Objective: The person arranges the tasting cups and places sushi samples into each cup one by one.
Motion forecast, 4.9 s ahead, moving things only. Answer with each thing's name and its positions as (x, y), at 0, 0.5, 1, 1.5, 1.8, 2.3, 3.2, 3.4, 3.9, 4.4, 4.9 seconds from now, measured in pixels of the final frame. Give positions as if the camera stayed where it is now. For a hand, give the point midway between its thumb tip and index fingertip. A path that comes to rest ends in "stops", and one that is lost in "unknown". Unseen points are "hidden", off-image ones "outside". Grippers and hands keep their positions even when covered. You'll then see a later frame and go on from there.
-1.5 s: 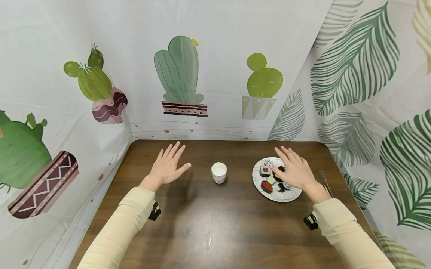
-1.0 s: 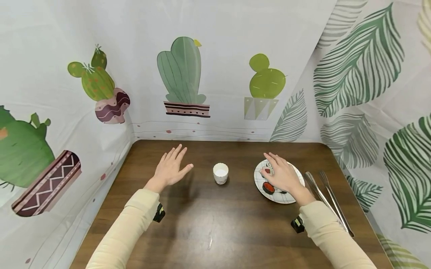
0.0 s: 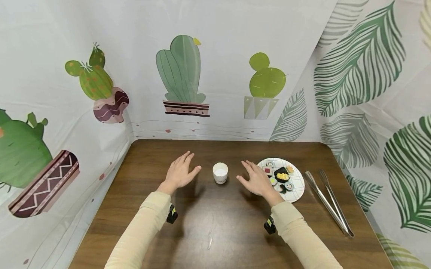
white paper tasting cup: (220, 171) (220, 171) (220, 171) (220, 171) (220, 171) (220, 170) (224, 174) (224, 175) (226, 178) stops
stack of white paper cups: (220, 175) (220, 175) (220, 175) (220, 175) (220, 175) (220, 174) (224, 177) (224, 178) (227, 181) stops
left hand: (198, 160) (201, 163) (203, 165) (206, 168) (210, 169) (211, 169) (215, 173) (218, 176) (225, 184) (228, 185) (226, 187)
right hand: (242, 169) (234, 173) (229, 176) (226, 176) (225, 178) (224, 177) (226, 179) (226, 180) (227, 183) stops

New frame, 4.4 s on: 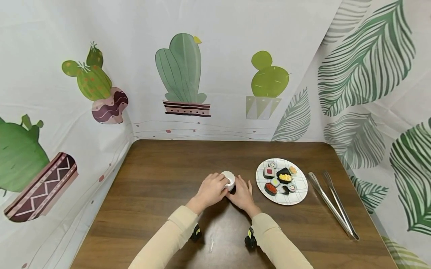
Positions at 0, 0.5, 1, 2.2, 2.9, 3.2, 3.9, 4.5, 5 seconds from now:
white paper tasting cup: (229, 179) (229, 180) (229, 178) (199, 160) (177, 159) (171, 162) (170, 168) stops
left hand: (229, 187) (228, 189) (228, 187) (200, 168) (179, 165) (174, 168) (173, 174) (174, 171) (185, 160)

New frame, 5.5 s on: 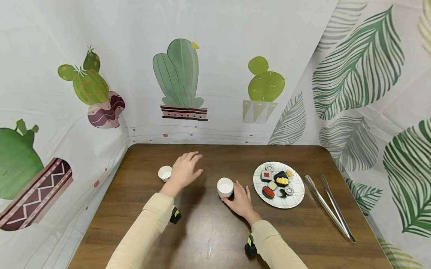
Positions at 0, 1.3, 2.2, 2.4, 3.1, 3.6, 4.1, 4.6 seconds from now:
white paper tasting cup: (226, 186) (228, 186) (228, 186) (228, 186) (225, 172) (208, 165) (197, 166) (193, 169)
left hand: (203, 163) (228, 192) (227, 195) (228, 195) (224, 180) (209, 170) (198, 171) (194, 174)

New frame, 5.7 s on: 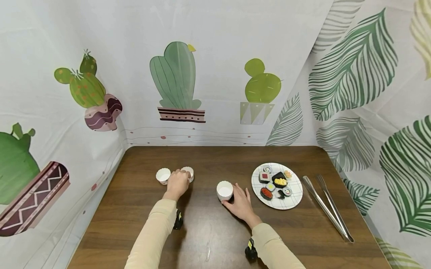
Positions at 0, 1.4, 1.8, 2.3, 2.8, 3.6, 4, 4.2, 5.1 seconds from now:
white paper tasting cup: hidden (225, 189) (226, 189) (227, 189) (226, 189) (227, 187) (226, 179) (222, 172) (214, 169)
left hand: (189, 180) (220, 180) (229, 190) (228, 199) (226, 199) (226, 195) (225, 185) (223, 179) (215, 175)

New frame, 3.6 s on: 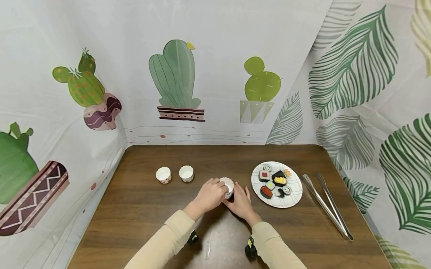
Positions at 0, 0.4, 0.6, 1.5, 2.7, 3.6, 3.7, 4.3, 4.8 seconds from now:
white paper tasting cup: (227, 186) (226, 177) (222, 171) (214, 168) (212, 173) stops
left hand: (225, 193) (225, 184) (222, 178) (215, 174) (214, 178) (222, 187) (225, 191) (232, 200) (234, 202)

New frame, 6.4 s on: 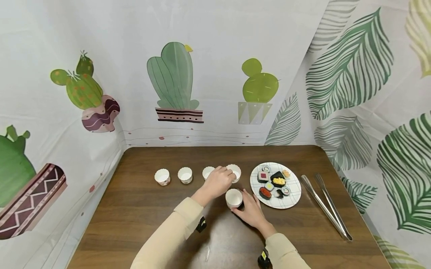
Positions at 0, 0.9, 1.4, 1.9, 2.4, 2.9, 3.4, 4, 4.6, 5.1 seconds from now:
left hand: (233, 179) (233, 178) (234, 179) (234, 179) (234, 176) (232, 178) (238, 191) (238, 204) stops

